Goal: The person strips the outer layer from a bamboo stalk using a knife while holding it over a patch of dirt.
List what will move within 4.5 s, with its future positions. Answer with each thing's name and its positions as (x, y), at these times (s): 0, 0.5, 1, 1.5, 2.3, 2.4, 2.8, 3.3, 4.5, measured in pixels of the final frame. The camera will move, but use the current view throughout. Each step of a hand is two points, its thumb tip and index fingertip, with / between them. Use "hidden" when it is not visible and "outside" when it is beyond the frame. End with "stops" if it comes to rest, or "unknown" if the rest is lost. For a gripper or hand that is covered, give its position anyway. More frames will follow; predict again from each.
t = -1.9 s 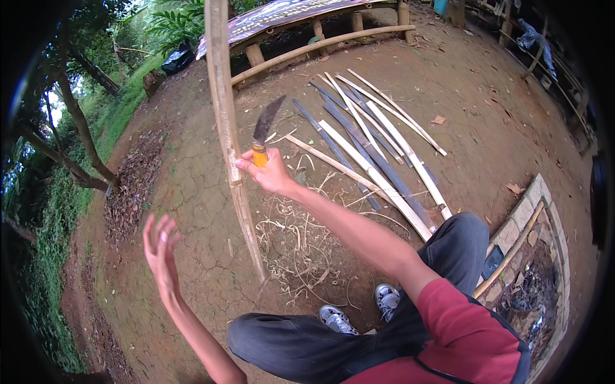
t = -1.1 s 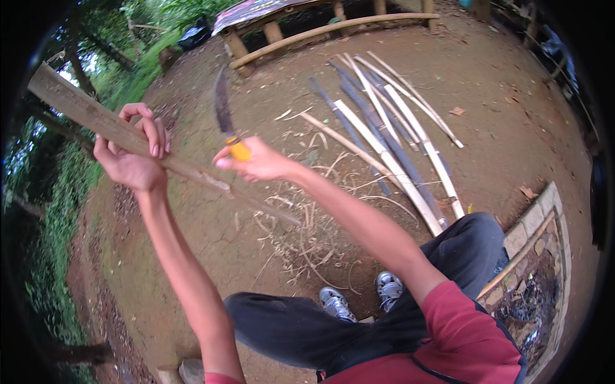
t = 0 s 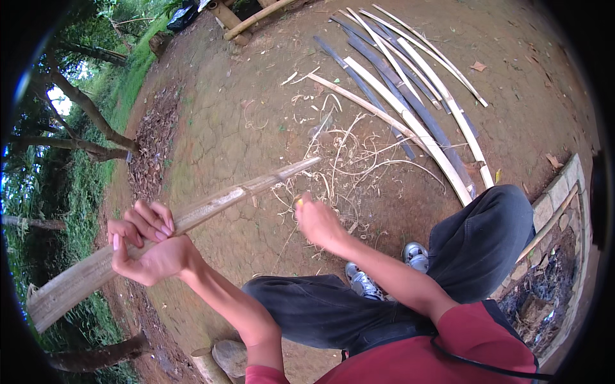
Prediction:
knife with yellow handle: (291, 189) (283, 195) (255, 216) (247, 210) (240, 220) (235, 218) (243, 218) (254, 199) (293, 187)
bamboo strip, pale inside with dark skin: (211, 206) (198, 218) (187, 221) (196, 222) (204, 232) (203, 229) (198, 230) (188, 230) (198, 229)
left hand: (113, 238)/(137, 239) (113, 245)/(134, 247) (113, 245)/(134, 248) (128, 254)/(146, 260) (152, 257)/(156, 265) (155, 258)/(157, 265) (153, 252)/(150, 259) (134, 249)/(138, 252) (149, 275)/(137, 274)
right hand: (298, 210)/(304, 209) (296, 211)/(303, 207) (273, 231)/(280, 223) (269, 238)/(277, 225) (271, 236)/(281, 223) (269, 240)/(280, 226) (270, 236)/(281, 225) (271, 223)/(285, 226) (300, 208)/(307, 202)

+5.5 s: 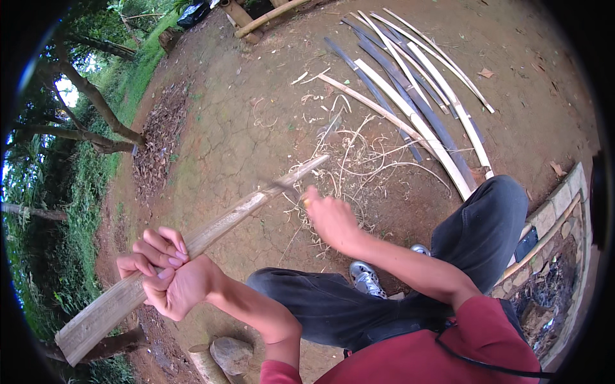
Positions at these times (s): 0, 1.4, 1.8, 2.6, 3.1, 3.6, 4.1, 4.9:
knife with yellow handle: (293, 193) (272, 215) (259, 209) (244, 218) (259, 205) (269, 197) (256, 212) (240, 213)
bamboo strip, pale inside with dark skin: (223, 225) (211, 222) (214, 226) (213, 230) (211, 224) (210, 230) (207, 210) (205, 218)
left hand: (152, 270)/(151, 274) (144, 263)/(140, 272) (145, 269)/(140, 273) (147, 266)/(143, 273) (147, 260)/(145, 271) (149, 258)/(150, 271) (146, 245)/(140, 254) (140, 240)/(137, 250)
right hand: (305, 213)/(311, 207) (293, 232)/(298, 220) (283, 229)/(287, 214) (276, 235)/(281, 223) (280, 228)/(286, 216) (307, 214)/(311, 206) (281, 228)/(290, 219) (278, 220)/(284, 210)

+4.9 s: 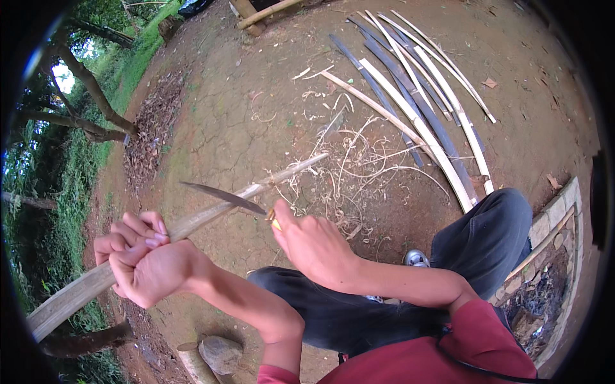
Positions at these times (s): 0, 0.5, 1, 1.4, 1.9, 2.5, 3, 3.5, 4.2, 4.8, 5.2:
knife with yellow handle: (245, 204) (255, 190) (278, 173) (324, 165) (281, 183) (307, 169) (281, 181) (339, 148) (285, 158) (275, 121) (334, 106)
bamboo strip, pale inside with dark skin: (211, 212) (210, 200) (208, 189) (214, 189) (226, 186) (232, 184) (229, 188) (228, 165) (216, 191) (187, 175) (207, 174)
left hand: (132, 238)/(128, 250) (132, 221)/(128, 240) (133, 207)/(127, 225) (135, 202)/(129, 220) (129, 214)/(125, 229) (127, 224)/(119, 234) (125, 231)/(118, 236) (125, 197)/(115, 202) (106, 206)/(128, 169) (203, 170)/(194, 147) (197, 175)/(196, 157)
right hand: (286, 214)/(293, 204) (284, 220)/(290, 206) (293, 201)/(301, 197) (331, 181)/(337, 180) (301, 206)/(310, 197) (314, 196)/(320, 192) (313, 196)/(318, 190) (327, 172)/(336, 163) (281, 185)/(285, 176) (283, 160)/(284, 140) (342, 125)/(346, 120)

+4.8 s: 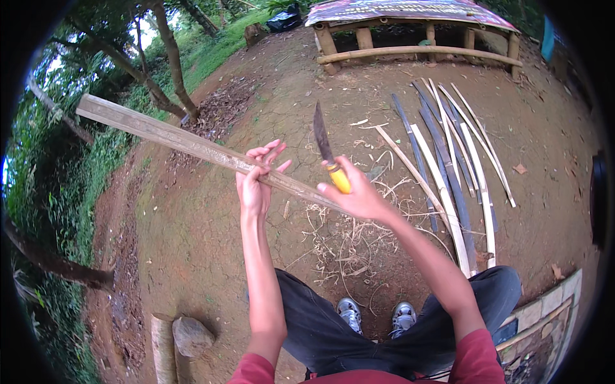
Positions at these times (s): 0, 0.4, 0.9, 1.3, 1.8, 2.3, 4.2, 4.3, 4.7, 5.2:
knife with yellow handle: (328, 156) (373, 158) (321, 215) (322, 217) (331, 210) (374, 223) (380, 183) (397, 185) (475, 211) (474, 222)
bamboo strip, pale inside with dark skin: (252, 168) (265, 174) (258, 191) (259, 203) (262, 205) (270, 206) (337, 184) (353, 182) (451, 188) (458, 198)
left hand: (264, 169)/(265, 151) (254, 172)/(259, 160) (270, 186)/(266, 186) (281, 191)/(278, 195) (297, 190)/(292, 193) (301, 189)/(295, 193) (309, 140)/(313, 139) (319, 138)/(318, 140) (310, 228)/(310, 229) (299, 248)/(301, 253)
right hand: (324, 184)/(329, 171) (374, 175)/(379, 172) (325, 232)/(331, 225) (333, 240)/(337, 236) (348, 236)/(348, 230) (371, 239)/(375, 237) (386, 216)/(394, 211) (393, 217)/(403, 213) (462, 229)/(468, 232) (461, 236)/(465, 240)

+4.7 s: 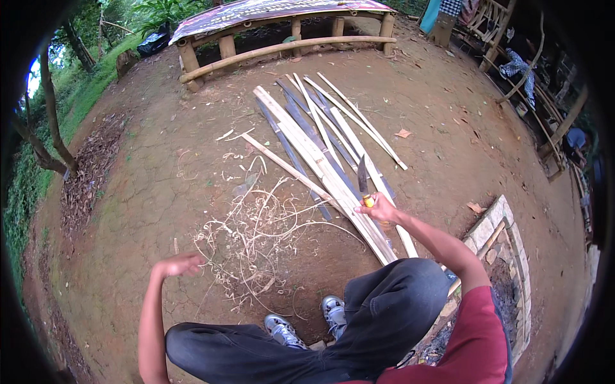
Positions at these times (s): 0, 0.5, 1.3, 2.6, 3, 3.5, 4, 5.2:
knife with yellow handle: (364, 188) (368, 198) (262, 194) (331, 240) (341, 232) (373, 204) (348, 202) (323, 189)
bamboo strip, pale inside with dark skin: (330, 176) (341, 182) (242, 200) (161, 336) (175, 344) (155, 333) stops
left hand: (199, 262)/(201, 263) (199, 285)/(205, 289) (253, 235)/(255, 231) (225, 372)/(219, 376) (233, 379)/outside (223, 349)/(222, 352) (222, 342)/(221, 345) (220, 344)/(222, 347)
right hand: (356, 210)/(364, 210) (358, 215)/(364, 217) (245, 209)/(246, 205) (327, 255)/(324, 254) (340, 246)/(340, 248) (370, 215)/(370, 214) (344, 217)/(346, 204) (322, 194)/(324, 190)

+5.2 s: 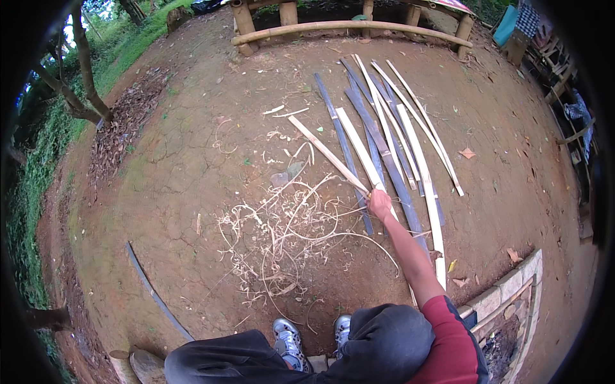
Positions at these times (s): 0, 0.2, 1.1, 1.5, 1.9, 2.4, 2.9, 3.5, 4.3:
knife with yellow handle: (371, 196) (366, 194) (271, 137) (207, 220) (235, 188) (301, 254) (215, 290) (236, 284) (269, 276)
bamboo strip, tan inside with dark skin: (354, 180) (348, 181) (249, 131) (160, 183) (143, 208) (120, 240) (129, 287) (145, 312) (147, 314)
left hand: (223, 328)/(223, 331) (222, 328)/(223, 331) (141, 260)/(143, 251) (88, 136)/(101, 128) (83, 172)/(105, 179) (82, 263)/(124, 255) (94, 318)/(131, 296) (110, 351)/(146, 318) (113, 353)/(150, 319)
right hand: (368, 201)/(372, 196) (365, 204)/(370, 200) (247, 152)/(261, 151) (187, 235)/(198, 228) (219, 208)/(227, 212) (293, 270)/(298, 268) (225, 316)/(229, 302) (246, 306)/(254, 294) (273, 296)/(278, 291)

